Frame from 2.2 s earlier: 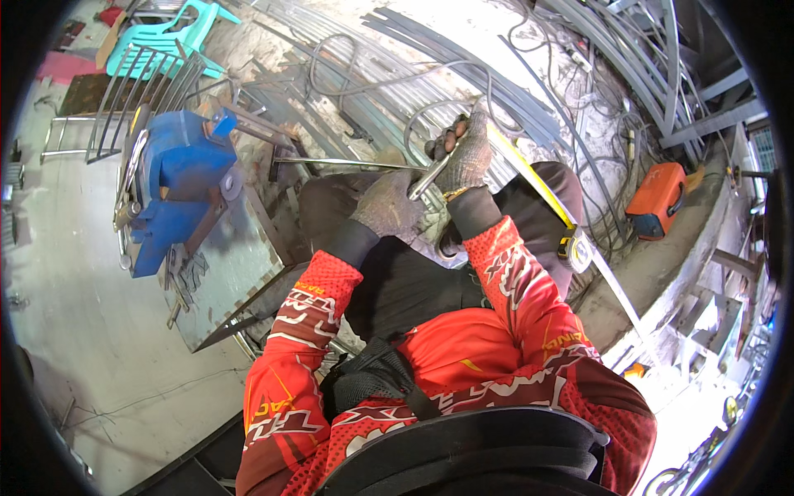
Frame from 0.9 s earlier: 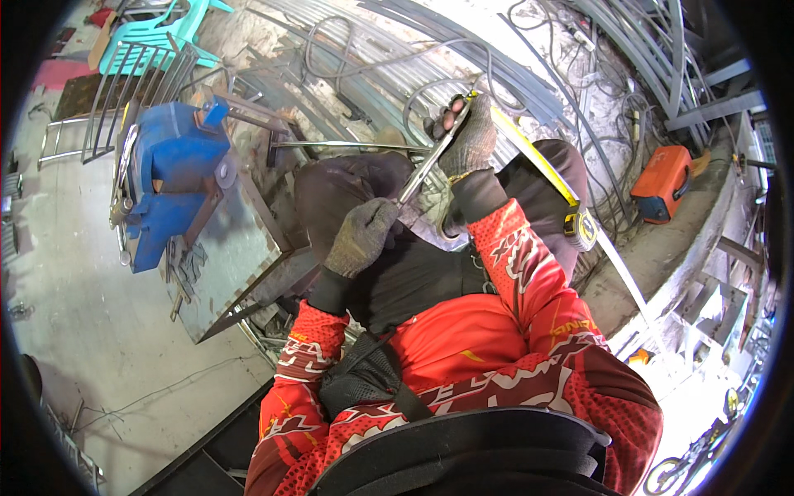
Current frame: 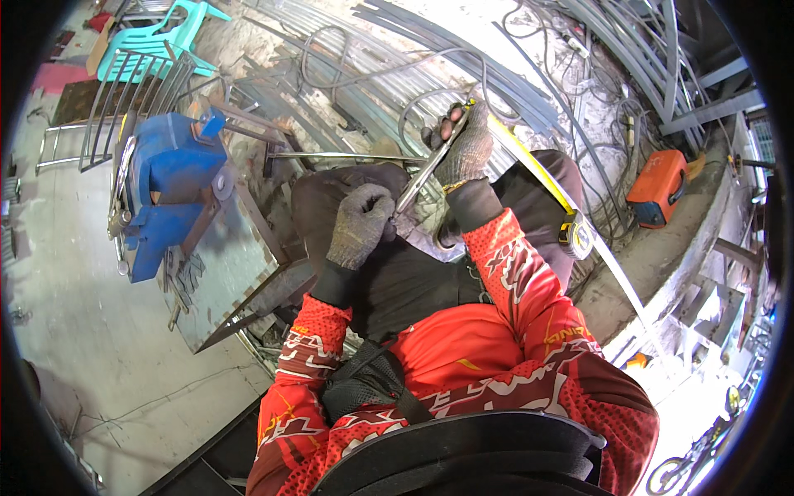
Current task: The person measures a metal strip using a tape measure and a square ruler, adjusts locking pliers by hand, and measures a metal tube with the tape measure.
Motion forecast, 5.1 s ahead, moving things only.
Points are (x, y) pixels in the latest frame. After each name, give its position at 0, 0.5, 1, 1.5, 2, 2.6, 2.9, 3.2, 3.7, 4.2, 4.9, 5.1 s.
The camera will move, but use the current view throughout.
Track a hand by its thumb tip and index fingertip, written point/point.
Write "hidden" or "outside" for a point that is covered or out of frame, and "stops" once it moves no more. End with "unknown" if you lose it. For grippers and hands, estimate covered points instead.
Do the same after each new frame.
silver long-nose locking pliers: (431, 165) (428, 164) (434, 159) (443, 155) (436, 156) (436, 156) (442, 154) (443, 155) (447, 145) (443, 144) stops
left hand: (386, 205)/(389, 203) (402, 216)/(395, 208) (402, 199)/(401, 183) (418, 182)/(417, 140) (401, 159)/(405, 178) (402, 165)/(414, 171) (403, 175)/(414, 167) (425, 176)/(421, 135) (437, 179)/(428, 173) (431, 185)/(412, 175) (421, 201)/(410, 191) (412, 191)/(400, 180)

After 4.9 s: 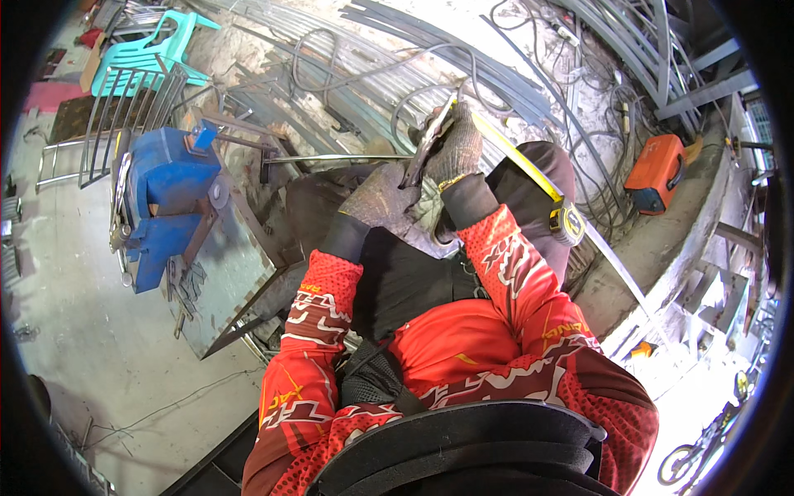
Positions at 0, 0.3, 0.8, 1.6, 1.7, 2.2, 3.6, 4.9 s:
silver long-nose locking pliers: (429, 138) (430, 142) (434, 137) (309, 54) (347, 31) outside (421, 2) (362, 40)
left hand: (416, 198)/(406, 189) (406, 188)/(395, 178) (408, 176)/(394, 177) (309, 95)/(356, 117) (324, 76)/(386, 75) (349, 91)/(401, 48) (513, 178)/(376, 21) (352, 82)/(373, 79)
right hand: (462, 103)/(443, 109) (468, 104)/(448, 108) (470, 103)/(447, 105) (432, 98)/(429, 60) (426, 50)/(438, 25) unknown

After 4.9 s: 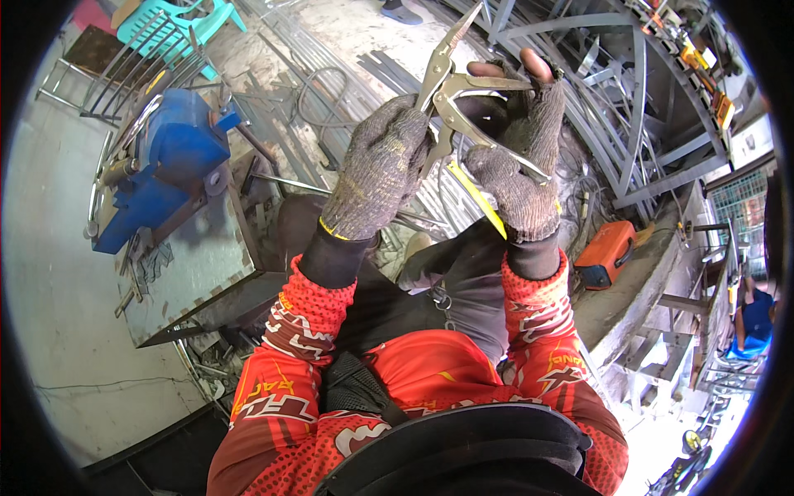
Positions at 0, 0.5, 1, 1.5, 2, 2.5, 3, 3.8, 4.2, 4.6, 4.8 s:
silver long-nose locking pliers: (443, 91) (437, 88) (427, 99) (458, 84) (470, 80) (483, 80) (494, 79) (524, 101) (516, 107) stops
left hand: (420, 117)/(430, 120) (419, 116)/(429, 121) (406, 111)/(421, 119) (417, 156)/(423, 136) (412, 140)/(419, 144) (401, 126)/(425, 144) (398, 120)/(428, 138) (430, 124)/(434, 133) (418, 131)/(430, 154) (404, 131)/(420, 147) (415, 138)/(422, 154)
right hand: (458, 146)/(527, 52) (455, 180)/(478, 153) (472, 184)/(451, 129) (477, 166)/(470, 144) (481, 176)/(475, 148) (489, 184)/(484, 153) (499, 189)/(494, 159) (502, 191)/(512, 168) (491, 193)/(505, 170) (492, 197)/(505, 173) (496, 199)/(508, 175)

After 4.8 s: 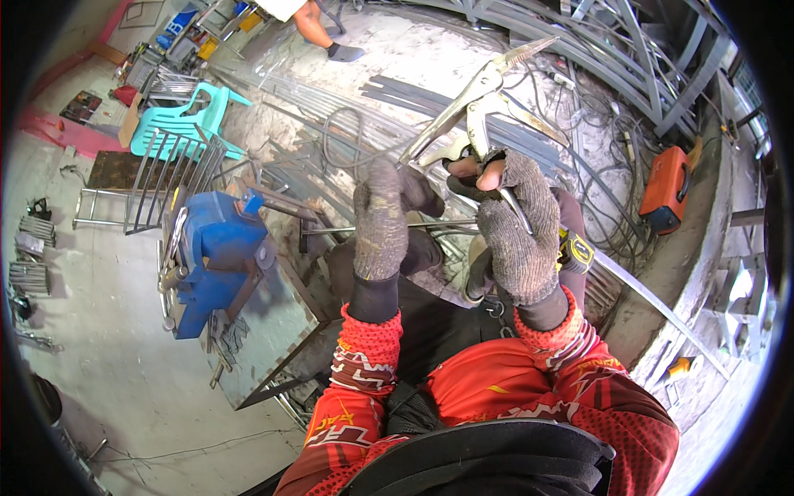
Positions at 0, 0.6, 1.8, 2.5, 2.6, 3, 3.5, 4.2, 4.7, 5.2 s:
silver long-nose locking pliers: (478, 99) (475, 101) (474, 173) (457, 173) (457, 172) (469, 165) (467, 163) (461, 165) (449, 166) (469, 135)
left hand: (395, 171)/(413, 179) (384, 165)/(406, 176) (394, 178)/(391, 172) (395, 177)/(387, 179) (399, 177)/(389, 183) (395, 177)/(385, 195) (389, 185)/(386, 196) (381, 193)/(376, 197) (376, 177)/(370, 180) (414, 191)/(407, 179)
right hand: (481, 206)/(481, 178) (472, 205)/(475, 180) (495, 163)/(503, 152) (457, 186)/(477, 179) (456, 190)/(479, 179) (460, 191)/(488, 181) (463, 184)/(489, 174) (461, 188)/(482, 176) (460, 185)/(473, 155) (480, 184)/(488, 171)

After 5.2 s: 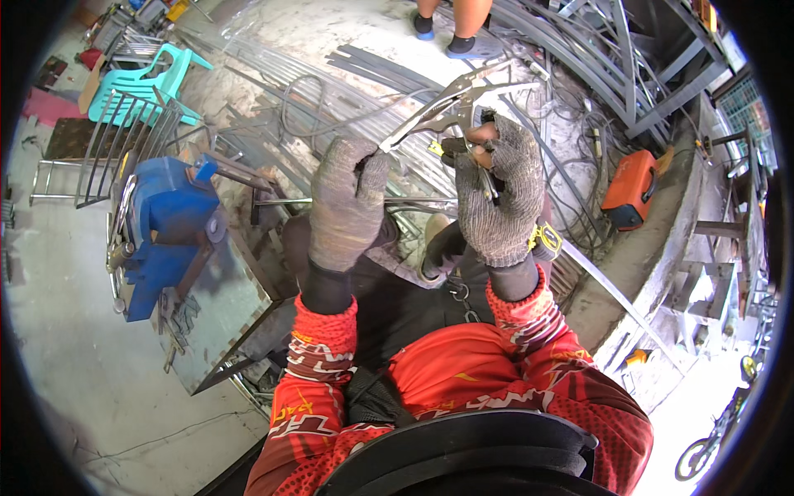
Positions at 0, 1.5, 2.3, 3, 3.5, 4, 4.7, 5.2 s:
silver long-nose locking pliers: (454, 108) (403, 162) (434, 181) (485, 161) (483, 162) (488, 165) (472, 164) (492, 159)
left hand: (384, 164)/(377, 150) (416, 212)/(425, 194) (446, 220)/(443, 212) (437, 188)/(435, 197) (417, 188)/(426, 202) (422, 192)/(427, 225) (437, 202)/(449, 197) (389, 186)/(421, 201)
right hand: (461, 162)/(475, 149) (493, 143)/(494, 137) (434, 146)/(446, 139) (531, 117)/(526, 126) (522, 120)/(539, 127) (533, 118)/(536, 113) (527, 119)/(497, 123) (537, 121)/(515, 127)

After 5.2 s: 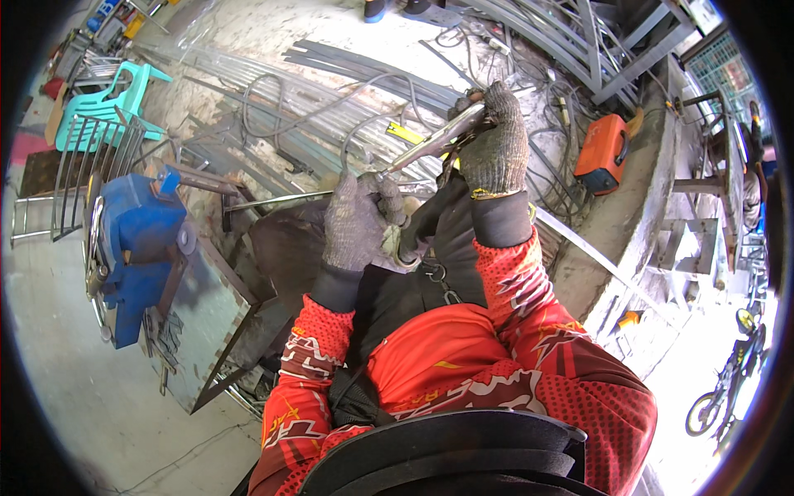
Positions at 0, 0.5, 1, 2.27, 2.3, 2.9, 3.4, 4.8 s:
silver long-nose locking pliers: (452, 133) (452, 134) (446, 135) (436, 152) (434, 153) (434, 151) (429, 150) (451, 140)
left hand: (350, 172)/(384, 184) (364, 163)/(378, 175) (384, 188)/(385, 174) (423, 202)/(418, 168) (429, 203)/(426, 168) (385, 171)/(410, 176) (385, 197)/(393, 171) (379, 176)/(387, 186)
right hand: (495, 90)/(472, 98) (501, 91)/(488, 95) (498, 92)/(484, 97) (494, 97)/(480, 104) (492, 96)/(477, 104) (473, 97)/(461, 102) (470, 100)/(466, 102) (502, 96)/(489, 98)

